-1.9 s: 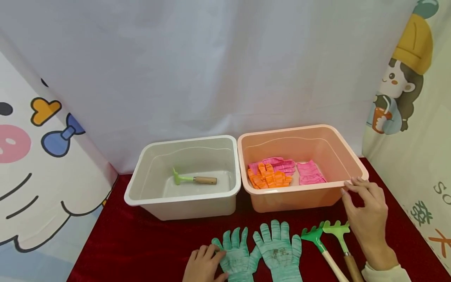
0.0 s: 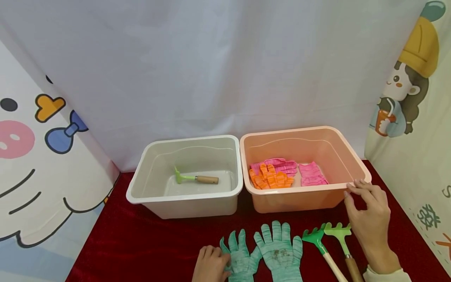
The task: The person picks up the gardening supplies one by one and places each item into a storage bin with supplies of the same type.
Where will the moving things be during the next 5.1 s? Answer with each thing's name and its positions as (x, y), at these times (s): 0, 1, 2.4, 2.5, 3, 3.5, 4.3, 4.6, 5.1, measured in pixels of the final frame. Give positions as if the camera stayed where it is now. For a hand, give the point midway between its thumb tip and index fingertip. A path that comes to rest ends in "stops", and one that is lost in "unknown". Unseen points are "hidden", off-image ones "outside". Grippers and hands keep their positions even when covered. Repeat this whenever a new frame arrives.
teal striped gardening glove: (240, 258) (254, 249) (278, 226) (280, 225) (284, 220) (286, 210) (282, 192) (281, 186) (282, 171)
left hand: (227, 264) (236, 244) (259, 222) (260, 221) (264, 214) (266, 205) (263, 185) (264, 180) (264, 168)

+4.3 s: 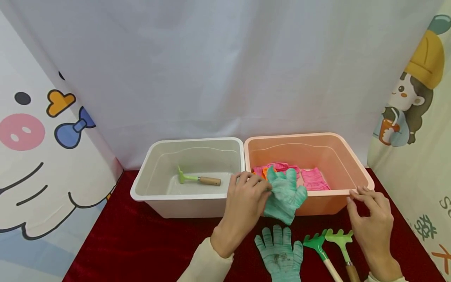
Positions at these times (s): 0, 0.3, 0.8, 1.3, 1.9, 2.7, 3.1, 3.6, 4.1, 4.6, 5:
teal striped gardening glove: (285, 195) (285, 189) (285, 174) (285, 167) (302, 159) (310, 161) (311, 158) (318, 156) (303, 182) stops
left hand: (266, 188) (267, 183) (267, 171) (268, 163) (284, 154) (293, 150) (293, 147) (300, 145) (302, 161) (298, 186) (293, 204)

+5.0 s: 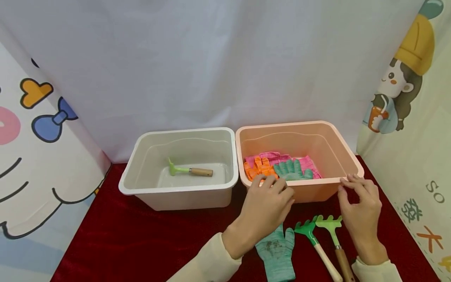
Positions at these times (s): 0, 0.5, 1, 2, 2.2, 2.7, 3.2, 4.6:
stained teal striped gardening glove: (276, 251) (276, 251) (276, 251) (276, 251) (276, 251) (276, 251) (275, 247) (277, 229)
left hand: (285, 194) (274, 211) (259, 225) (251, 234) (251, 234) (251, 235) (250, 230) (264, 217)

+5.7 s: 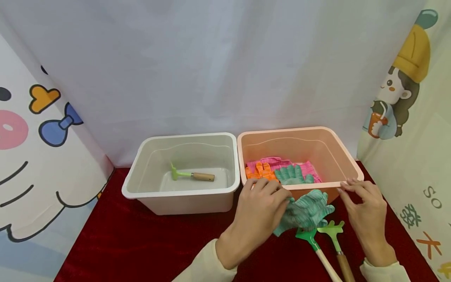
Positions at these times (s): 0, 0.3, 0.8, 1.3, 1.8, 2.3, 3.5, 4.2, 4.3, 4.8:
stained teal striped gardening glove: (304, 211) (305, 199) (301, 186) (298, 172) (298, 160) (298, 158) (297, 163) (284, 178) stops
left hand: (283, 195) (283, 182) (278, 167) (278, 153) (278, 141) (279, 138) (281, 143) (277, 148) (277, 151) (273, 186)

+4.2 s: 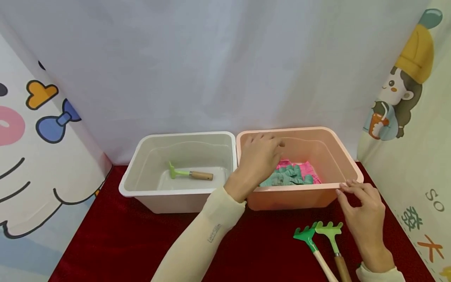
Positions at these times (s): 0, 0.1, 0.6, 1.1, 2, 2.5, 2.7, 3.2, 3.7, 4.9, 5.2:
left hand: (276, 148) (276, 151) (272, 186) (266, 206) (282, 228) (289, 232) (292, 233) (291, 237) (303, 235) (317, 254) (317, 251)

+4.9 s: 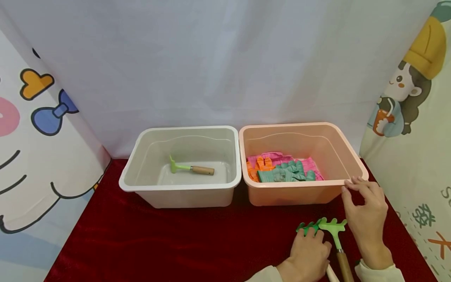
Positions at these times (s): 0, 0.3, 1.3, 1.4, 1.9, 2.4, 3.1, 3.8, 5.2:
left hand: (319, 251) (319, 248) (281, 204) (271, 198) (211, 178) (167, 179) (146, 185) stops
right hand: (335, 182) (336, 181) (335, 182) (335, 182) (335, 182) (336, 182) (335, 182) (335, 182) (314, 232)

